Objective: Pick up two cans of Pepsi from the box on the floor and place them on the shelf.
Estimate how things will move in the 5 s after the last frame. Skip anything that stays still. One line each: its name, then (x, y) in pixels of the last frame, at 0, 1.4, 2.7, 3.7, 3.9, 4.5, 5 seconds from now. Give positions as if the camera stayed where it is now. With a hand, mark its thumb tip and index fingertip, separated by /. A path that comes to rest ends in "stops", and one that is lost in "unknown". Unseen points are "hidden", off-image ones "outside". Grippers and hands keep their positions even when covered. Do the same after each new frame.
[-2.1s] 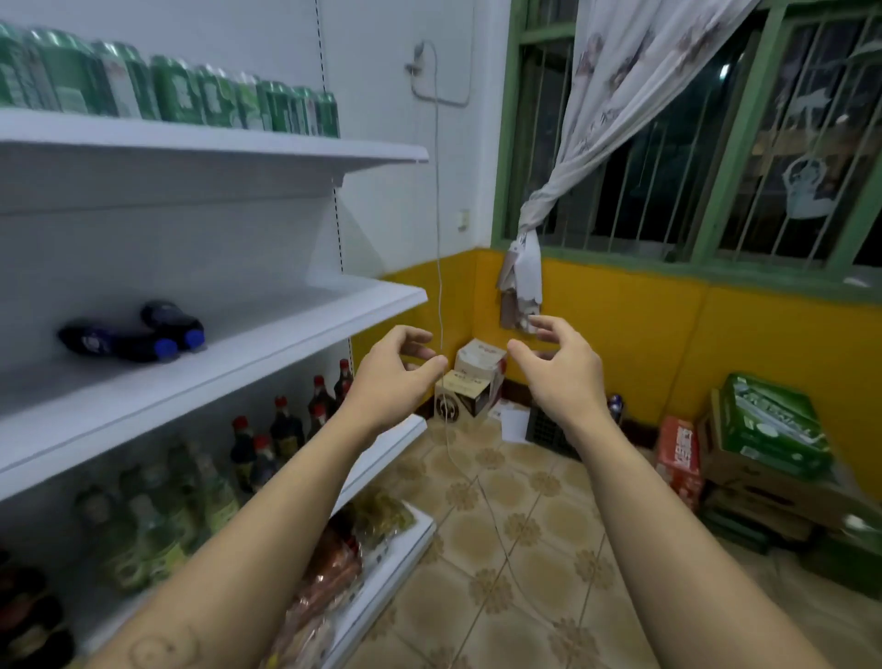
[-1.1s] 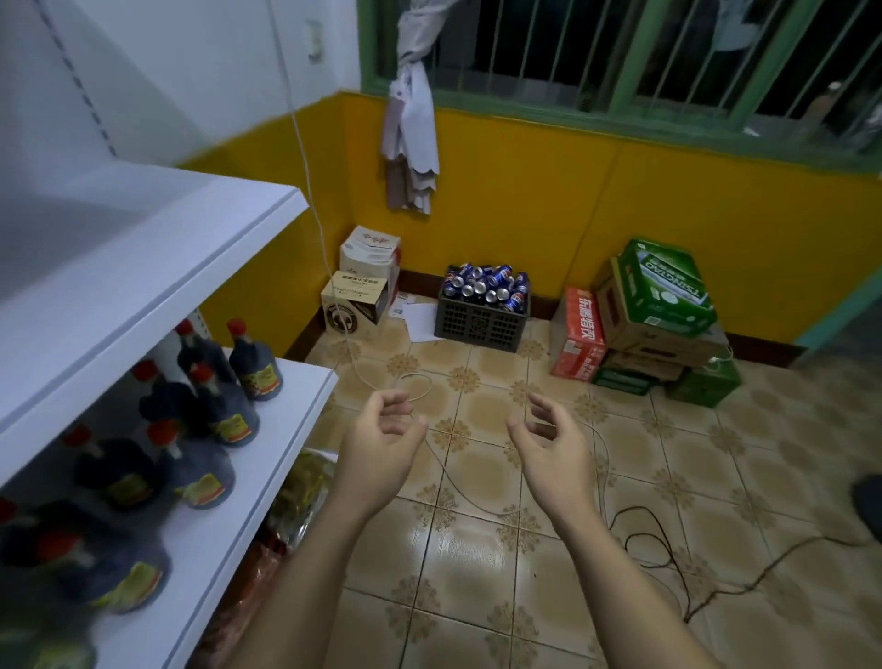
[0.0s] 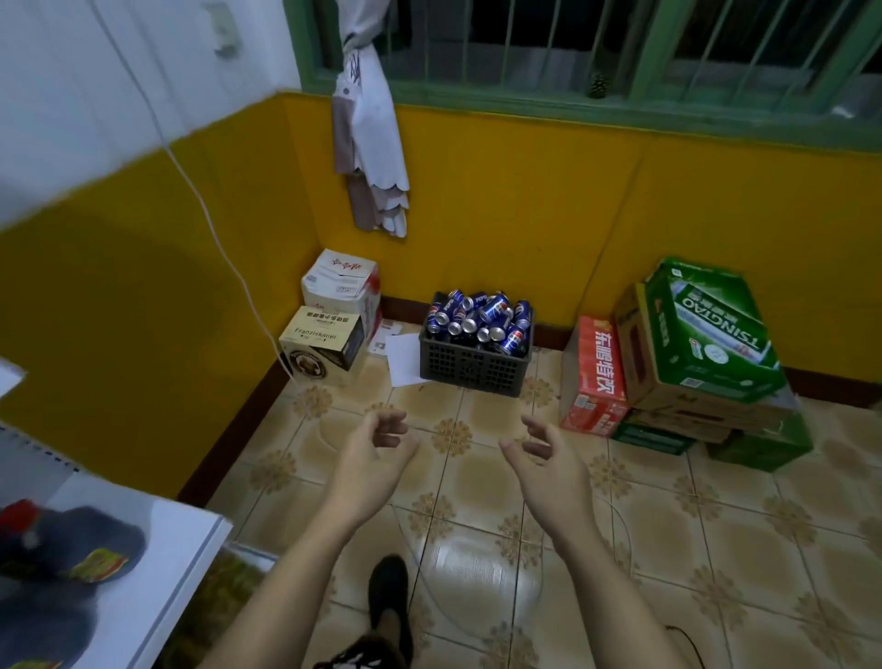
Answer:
blue Pepsi can: hidden (467, 219) (450, 302) (475, 169) (464, 160) (349, 182) (245, 374)
blue Pepsi can: hidden (499, 233) (496, 296) (506, 178) (492, 158) (368, 177) (236, 345)
left hand: (416, 426)/(407, 407) (452, 235)/(447, 236) (456, 312)/(441, 307) (485, 167)/(473, 185) (472, 166)/(458, 170) (363, 189)/(338, 199) (249, 382)/(196, 434)
right hand: (503, 426)/(520, 404) (504, 248)/(514, 255) (488, 300)/(500, 309) (504, 172)/(495, 189) (489, 154)/(484, 161) (369, 177)/(347, 176) (253, 378)/(190, 381)

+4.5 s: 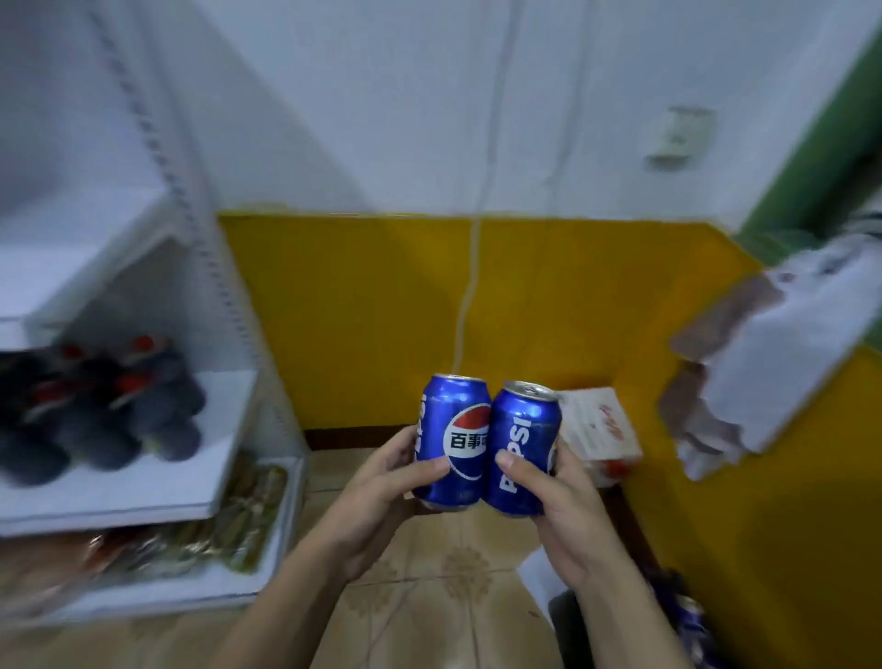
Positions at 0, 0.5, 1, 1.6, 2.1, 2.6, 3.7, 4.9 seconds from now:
blue Pepsi can: (452, 440) outside outside outside outside outside outside hidden
blue Pepsi can: (521, 448) outside outside outside outside outside outside outside
left hand: (456, 468)/(456, 430) outside outside outside outside outside outside outside
right hand: (497, 460)/(505, 415) outside outside outside outside outside outside outside

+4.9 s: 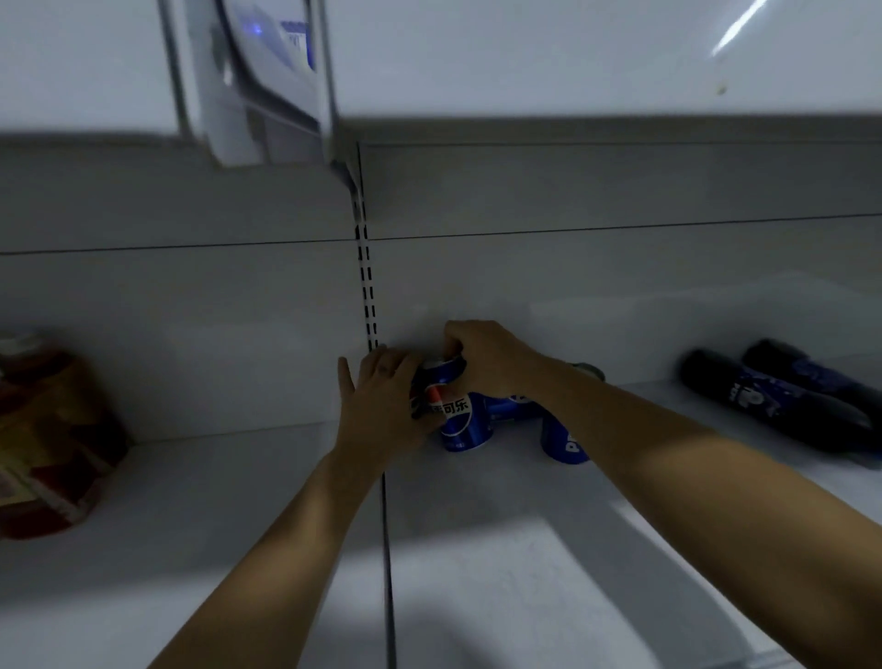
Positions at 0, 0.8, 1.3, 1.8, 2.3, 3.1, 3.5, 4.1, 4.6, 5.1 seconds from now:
blue Pepsi can: hidden (400, 392) (400, 392) (400, 392) (414, 379) (398, 392) (398, 392) hidden hidden hidden
blue Pepsi can: (566, 428) (581, 414) (596, 376) (550, 373) (542, 373) (537, 377) (537, 377) (537, 377) hidden hidden
blue Pepsi can: (455, 404) (444, 384) (444, 384) (444, 384) (444, 384) (444, 384) (444, 384) (444, 384) hidden hidden
blue Pepsi can: (511, 407) (524, 392) (519, 370) (500, 375) (492, 379) (492, 379) (492, 379) (492, 379) hidden hidden
left hand: (446, 411)/(422, 350) (532, 404)/(519, 347) (546, 378)/(508, 349) (519, 370)/(475, 334) (461, 386)/(378, 345) (396, 404)/(348, 363) (492, 432)/(458, 373) outside outside outside
right hand: (440, 391)/(457, 363) (579, 429)/(553, 365) (583, 385)/(590, 332) (539, 386)/(558, 339) (524, 384)/(549, 350) (528, 413)/(580, 363) (566, 436)/(604, 379) outside outside outside

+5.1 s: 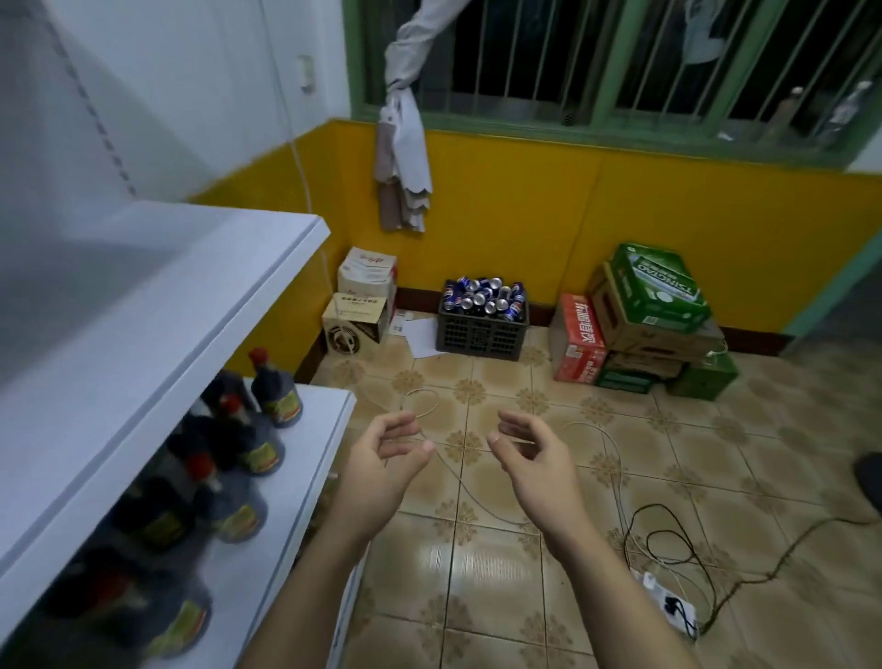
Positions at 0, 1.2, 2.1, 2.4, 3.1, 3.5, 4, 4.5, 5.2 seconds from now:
blue Pepsi can: hidden hidden (483, 292) (483, 292) (483, 292) (483, 292) (481, 289) (493, 244) (501, 166)
blue Pepsi can: hidden hidden (503, 298) (503, 298) (503, 298) (504, 297) (501, 289) (507, 248) (519, 165)
left hand: (437, 444)/(418, 414) (514, 251)/(508, 245) (495, 212)/(493, 213) (499, 222)/(495, 226) (489, 275)/(485, 277) (484, 289)/(483, 293) (484, 284)/(482, 292) (495, 240)/(496, 248) (508, 165)/(501, 169)
right hand: (491, 432)/(496, 407) (549, 258)/(553, 254) (517, 224)/(521, 223) (518, 228)/(520, 233) (507, 285)/(511, 292) (494, 294)/(505, 308) (497, 288)/(496, 295) (507, 245)/(501, 255) (515, 166)/(516, 172)

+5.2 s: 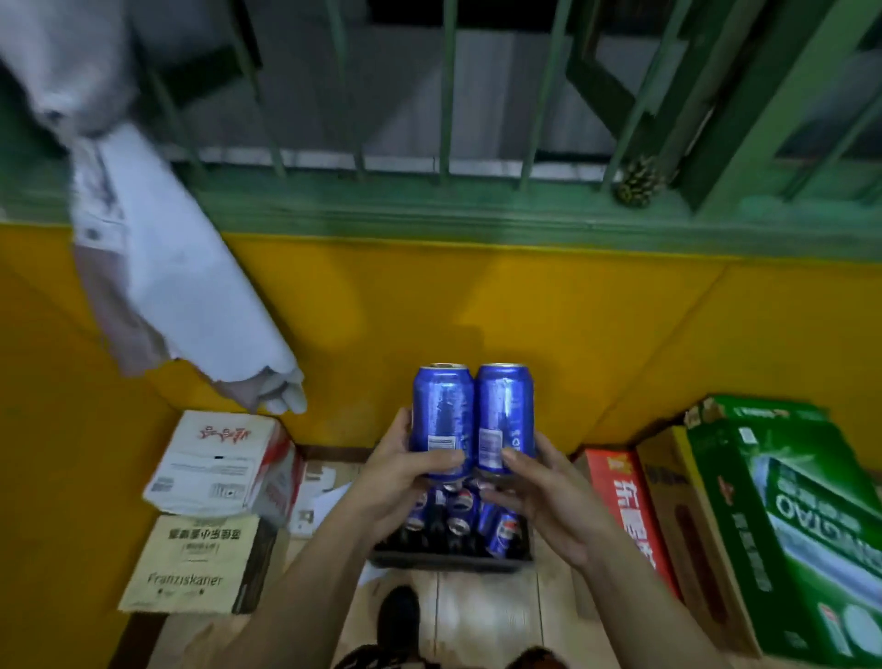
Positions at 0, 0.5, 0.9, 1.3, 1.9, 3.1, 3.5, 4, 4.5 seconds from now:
blue Pepsi can: (444, 421) outside hidden hidden hidden hidden hidden hidden hidden
blue Pepsi can: (504, 419) (499, 619) outside hidden hidden hidden hidden hidden hidden
left hand: (466, 468)/(448, 411) outside unknown
right hand: (494, 457)/(496, 424) outside/(471, 635) outside unknown

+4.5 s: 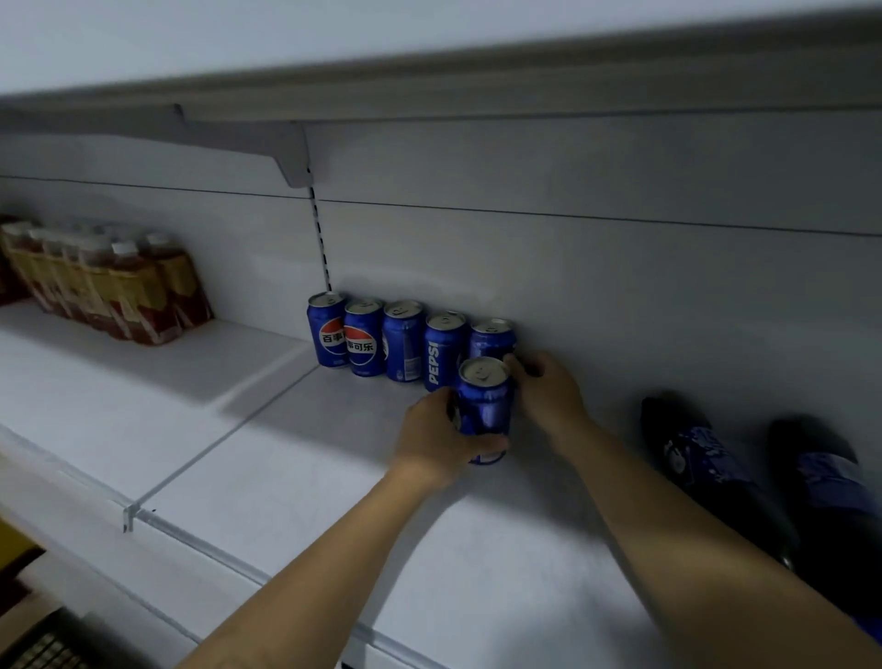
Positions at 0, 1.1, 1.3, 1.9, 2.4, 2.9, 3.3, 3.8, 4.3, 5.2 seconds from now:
blue Pepsi can: (484, 408) (538, 373) (531, 374) (531, 374) (531, 374) hidden hidden hidden hidden hidden
blue Pepsi can: (492, 345) (480, 361) (480, 361) (480, 361) (480, 361) hidden hidden hidden hidden hidden
left hand: (507, 439)/(476, 402) (462, 407)/(469, 363) (434, 402)/(444, 363) (432, 475)/(448, 411) outside unknown
right hand: (510, 353)/(509, 365) (508, 379)/(576, 366) (498, 377)/(572, 355) (464, 480)/(516, 439) unknown

